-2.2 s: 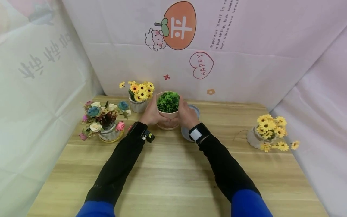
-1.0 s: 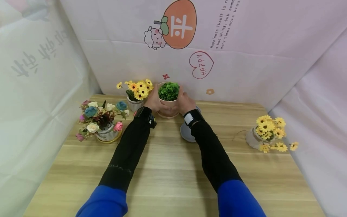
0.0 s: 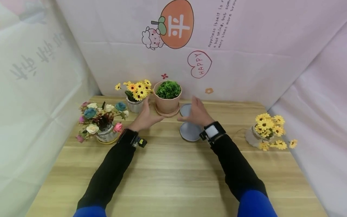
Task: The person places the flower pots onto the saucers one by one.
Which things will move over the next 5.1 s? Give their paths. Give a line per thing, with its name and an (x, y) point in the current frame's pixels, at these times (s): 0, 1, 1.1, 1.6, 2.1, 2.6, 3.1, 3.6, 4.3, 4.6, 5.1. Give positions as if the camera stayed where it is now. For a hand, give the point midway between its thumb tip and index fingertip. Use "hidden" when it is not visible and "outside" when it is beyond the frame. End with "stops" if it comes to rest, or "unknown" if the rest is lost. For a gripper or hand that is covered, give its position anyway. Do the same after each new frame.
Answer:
gray saucer: (190, 132) (190, 130) (190, 130) (189, 129) (186, 133) (182, 138) (177, 146) (171, 155) (170, 158) stops
left hand: (159, 105) (137, 95) (140, 93) (140, 94) (140, 93) (140, 94) (140, 94) (140, 94) (141, 94) (139, 96) (140, 98)
right hand: (189, 107) (193, 129) (192, 130) (192, 130) (189, 134) (185, 139) (180, 146) (174, 156) (173, 159) stops

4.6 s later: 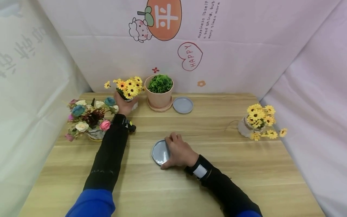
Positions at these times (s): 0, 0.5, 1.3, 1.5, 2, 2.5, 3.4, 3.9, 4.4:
gray pot of yellow daisies: (128, 95) (129, 98) (132, 104) (133, 107) (137, 113) (142, 119) (146, 127) (147, 129) (148, 130)
left hand: (131, 92) (132, 94) (135, 102) (137, 104) (143, 109) (148, 114) (153, 124) (153, 127) (157, 129)

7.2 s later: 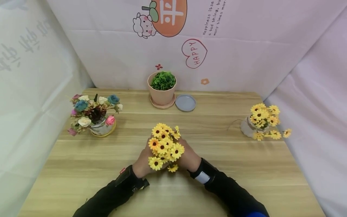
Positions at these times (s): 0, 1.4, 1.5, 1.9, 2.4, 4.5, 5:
gray pot of yellow daisies: (165, 151) (146, 128) (146, 127) (141, 120) (139, 115) (135, 99) (136, 99)
left hand: (169, 148) (154, 129) (154, 128) (151, 122) (150, 117) (140, 110) (141, 108)

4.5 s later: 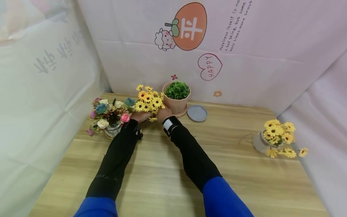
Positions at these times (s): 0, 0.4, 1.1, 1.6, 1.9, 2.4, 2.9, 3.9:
left hand: (152, 116) (154, 114) (160, 129) (182, 129) (190, 123) (195, 115) (201, 114) (202, 112)
right hand: (159, 108) (155, 114) (194, 131) (236, 145) (256, 151) (271, 141) (267, 132) (266, 133)

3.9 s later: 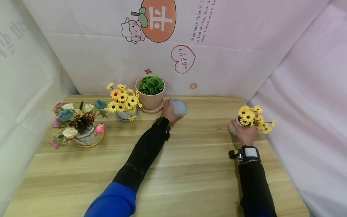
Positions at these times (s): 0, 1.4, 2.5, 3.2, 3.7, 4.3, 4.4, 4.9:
gray saucer: (177, 108) (173, 117) (169, 130) (166, 139) (164, 143) stops
gray pot of yellow daisies with twine: (246, 122) (247, 122) (246, 121) (246, 121) (243, 124) (236, 126) (235, 126) (226, 128)
left hand: (181, 106) (176, 115) (170, 128) (167, 138) (165, 142) stops
right hand: (240, 119) (240, 117) (241, 117) (242, 117) (238, 119) (231, 122) (230, 123) (220, 126)

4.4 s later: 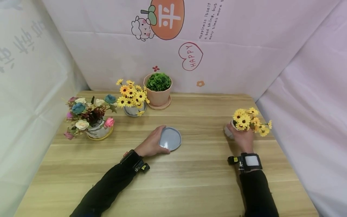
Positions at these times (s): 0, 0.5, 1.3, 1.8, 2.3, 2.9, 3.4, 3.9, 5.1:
gray saucer: (170, 139) (170, 139) (170, 139) (170, 139) (170, 139) (170, 139) (170, 139) (169, 141) (168, 148)
gray pot of yellow daisies with twine: (242, 125) (232, 126) (217, 128) (207, 128) (200, 129) (195, 130) (195, 126) (181, 126) (171, 134)
right hand: (237, 121) (227, 124) (211, 127) (201, 129) (193, 130) (189, 129) (189, 125) (176, 126) (168, 139)

